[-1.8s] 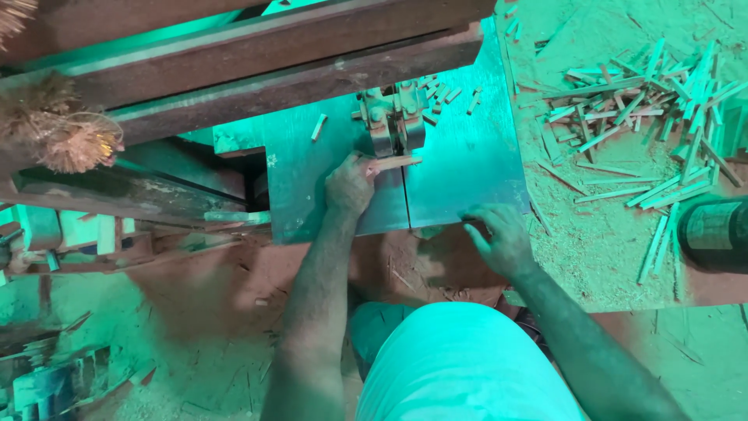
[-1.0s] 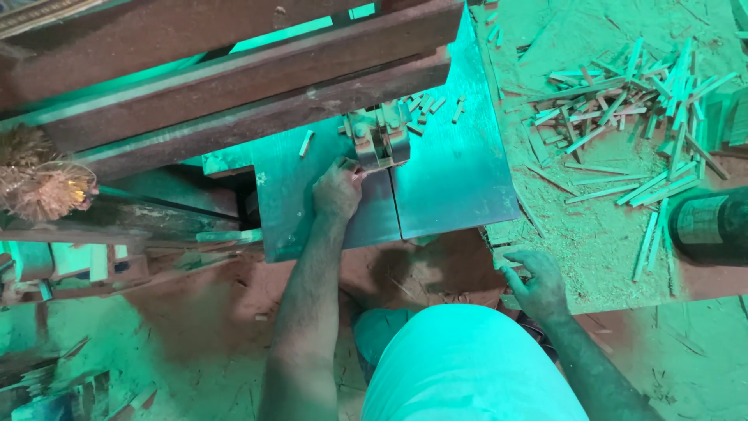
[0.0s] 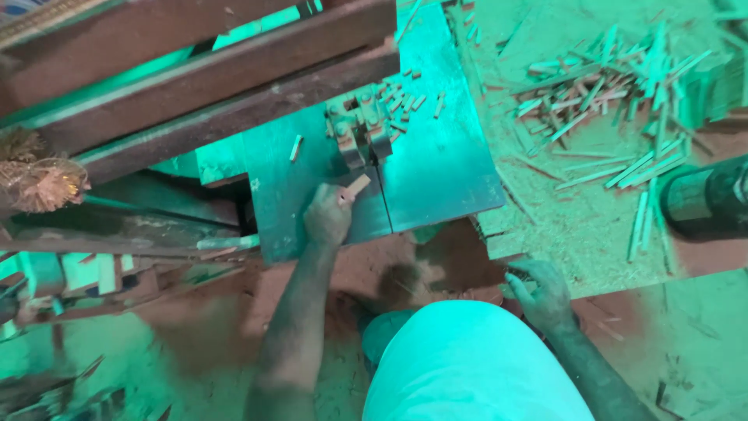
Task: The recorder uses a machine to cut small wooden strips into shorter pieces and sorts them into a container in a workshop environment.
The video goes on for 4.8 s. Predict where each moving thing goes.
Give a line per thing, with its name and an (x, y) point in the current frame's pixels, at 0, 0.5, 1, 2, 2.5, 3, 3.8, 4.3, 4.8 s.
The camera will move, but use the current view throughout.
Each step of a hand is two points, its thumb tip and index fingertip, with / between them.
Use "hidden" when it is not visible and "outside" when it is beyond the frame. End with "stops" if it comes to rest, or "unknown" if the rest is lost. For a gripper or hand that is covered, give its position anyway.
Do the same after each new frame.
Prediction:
small bunch of short wooden strips: (354, 188) (452, 252) (511, 262) outside hidden hidden hidden hidden hidden
bundle of thin wooden strips: (649, 167) (649, 167) (649, 167) (649, 167) (657, 164) (643, 189) (441, 199) (409, 209) (415, 200)
left hand: (348, 196)/(344, 195) (446, 263)/(440, 250) (514, 248)/(507, 227) (408, 317)/(401, 310) (387, 345)/(378, 332) (383, 334)/(376, 323) (387, 296)/(380, 284) (391, 216)/(383, 200) (383, 221)/(375, 201)
right hand: (508, 280)/(511, 268) (466, 259)/(456, 237) (534, 252)/(510, 242) (733, 169)/outside (620, 178)/(658, 175) (621, 205)/(642, 203) (465, 217)/(461, 191) (431, 210)/(421, 190) (439, 206)/(440, 171)

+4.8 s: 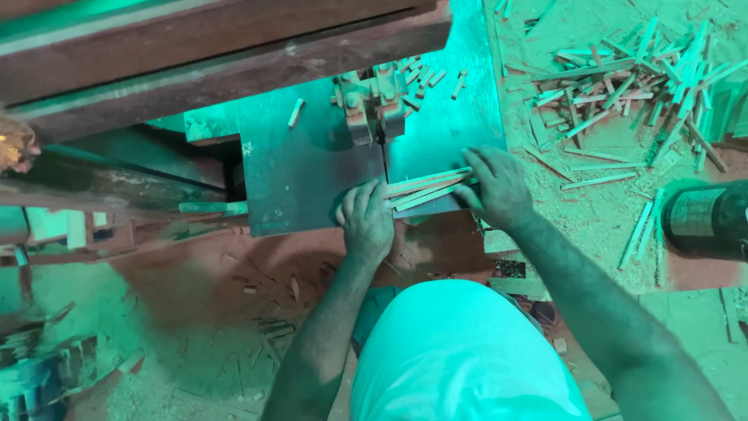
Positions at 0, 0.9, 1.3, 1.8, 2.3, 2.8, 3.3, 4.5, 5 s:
single thin wooden strip: hidden hidden hidden hidden hidden hidden (381, 193) (407, 203) (401, 194)
left hand: (390, 206)/(384, 184) (403, 214)/(374, 192) (417, 218)/(378, 187) (416, 215)/(376, 185) (426, 198)/(425, 188) (421, 201)/(424, 184) (374, 210)/(367, 196) (394, 207)/(397, 194) (396, 199)/(392, 191)
right hand: (453, 198)/(459, 161) (470, 189)/(480, 162) (457, 209)/(487, 160) (463, 210)/(490, 162) (477, 198)/(478, 184) (481, 192)/(482, 184) (477, 182)/(480, 175) (469, 180)/(469, 155) (470, 179)/(471, 162)

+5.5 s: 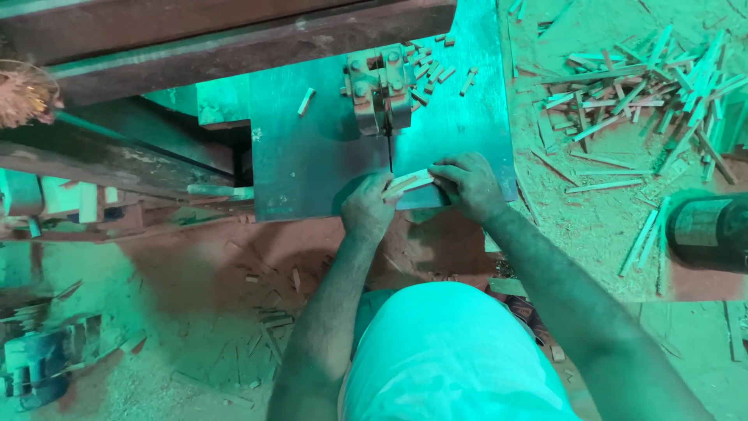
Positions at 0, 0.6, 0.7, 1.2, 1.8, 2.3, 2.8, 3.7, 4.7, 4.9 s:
bundle of thin wooden strips: (416, 180) (410, 179) (409, 180) (408, 181) (391, 181) (386, 164) (385, 163) (385, 143) (383, 118) (382, 115)
single thin wooden strip: (395, 189) (394, 210) (395, 211) (390, 210) (354, 191) (323, 169) (310, 146) (285, 155) stops
left hand: (400, 195)/(390, 177) (419, 226)/(380, 184) (421, 227)/(380, 185) (417, 224)/(381, 186) (368, 194)/(364, 179) (353, 176)/(343, 156) (342, 175)/(319, 142) (358, 158)/(351, 140) (352, 142)/(345, 129) (350, 134)/(340, 122)
right hand: (436, 185)/(429, 170) (431, 182)/(428, 170) (431, 182)/(428, 170) (430, 183)/(426, 171) (413, 185)/(414, 173) (412, 170)/(412, 155) (411, 170)/(410, 155) (413, 150)/(412, 136) (409, 128)/(412, 117) (411, 120)/(413, 107)

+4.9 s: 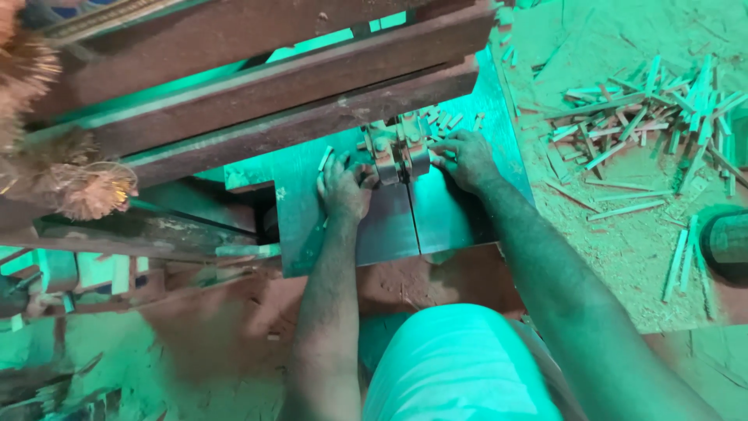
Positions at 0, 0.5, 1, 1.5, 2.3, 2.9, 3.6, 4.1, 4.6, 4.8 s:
bundle of thin wooden strips: (406, 160) (439, 209) (415, 214) (417, 212) (403, 197) (399, 183) (403, 172) (390, 200) (377, 228) (372, 231)
left hand: (376, 180)/(365, 170) (377, 218)/(369, 205) (380, 240)/(379, 215) (375, 224)/(372, 212) (390, 207)/(382, 193) (381, 192)/(376, 185) (376, 179)/(375, 179) (375, 180)/(369, 173) (375, 240)/(364, 227) (371, 244)/(364, 216)
right hand: (433, 162)/(435, 150) (455, 217)/(454, 202) (429, 222)/(429, 200) (426, 223)/(440, 188) (427, 199)/(431, 186) (421, 187)/(437, 168) (421, 175)/(426, 154) (434, 165)/(432, 146) (472, 224)/(479, 209) (480, 263)/(481, 244)

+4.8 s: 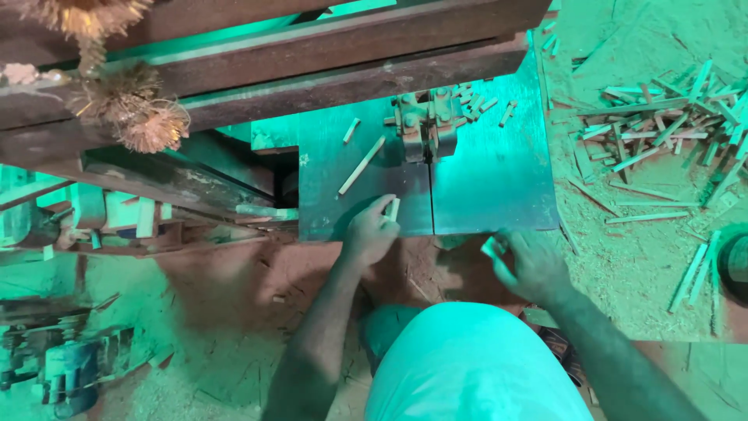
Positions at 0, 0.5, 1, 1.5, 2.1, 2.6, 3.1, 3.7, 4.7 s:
bundle of thin wooden strips: (392, 210) (357, 218) hidden hidden hidden hidden hidden hidden hidden
single thin wooden strip: (361, 165) (361, 165) (395, 175) (423, 182) (423, 154) (422, 171) (421, 190) (427, 201) (425, 167)
left hand: (389, 223)/(385, 194) (346, 201)/(352, 193) (359, 190)/(354, 193) (391, 184)/(391, 185) (401, 169)/(396, 163) (395, 157)/(384, 154) (399, 196)/(402, 191) (413, 203)/(410, 198) (347, 353)/(340, 347)
right hand: (498, 255)/(502, 237) (505, 302)/(512, 280) (507, 305)/(511, 290) (466, 190)/(468, 175) (451, 161)/(457, 154) (458, 151)/(460, 145) (475, 202)/(480, 190) (459, 203)/(461, 186) (444, 163)/(450, 157)

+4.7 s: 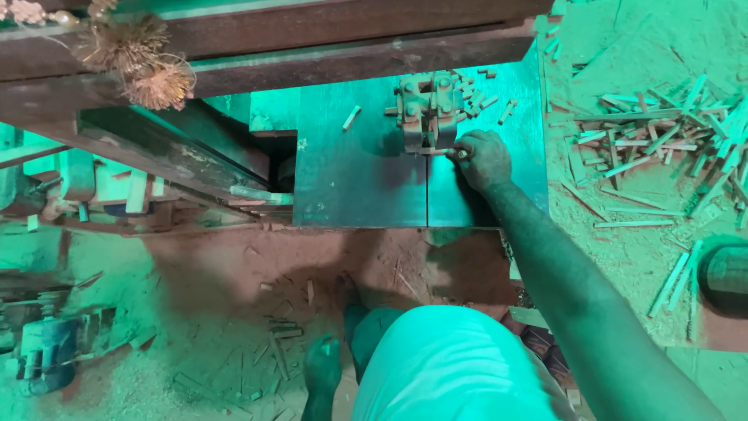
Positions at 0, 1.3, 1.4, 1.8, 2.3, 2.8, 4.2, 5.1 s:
bundle of thin wooden strips: hidden hidden hidden hidden (548, 287) (590, 333) outside hidden
single thin wooden strip: (437, 151) (462, 140) (469, 142) (534, 221) (566, 278) hidden hidden hidden
left hand: (337, 342)/(330, 336) (338, 361)/(333, 355) (337, 359)/(331, 354) (372, 315)/(373, 307) (563, 276)/(562, 259) (628, 310)/(606, 294) (618, 210)/(622, 201) (694, 299)/(727, 297)
right hand: (448, 156)/(455, 150) (460, 144)/(462, 138) (464, 148)/(469, 143) (542, 229)/(532, 230) (567, 298)/(562, 288) (606, 323)/(592, 303) outside outside

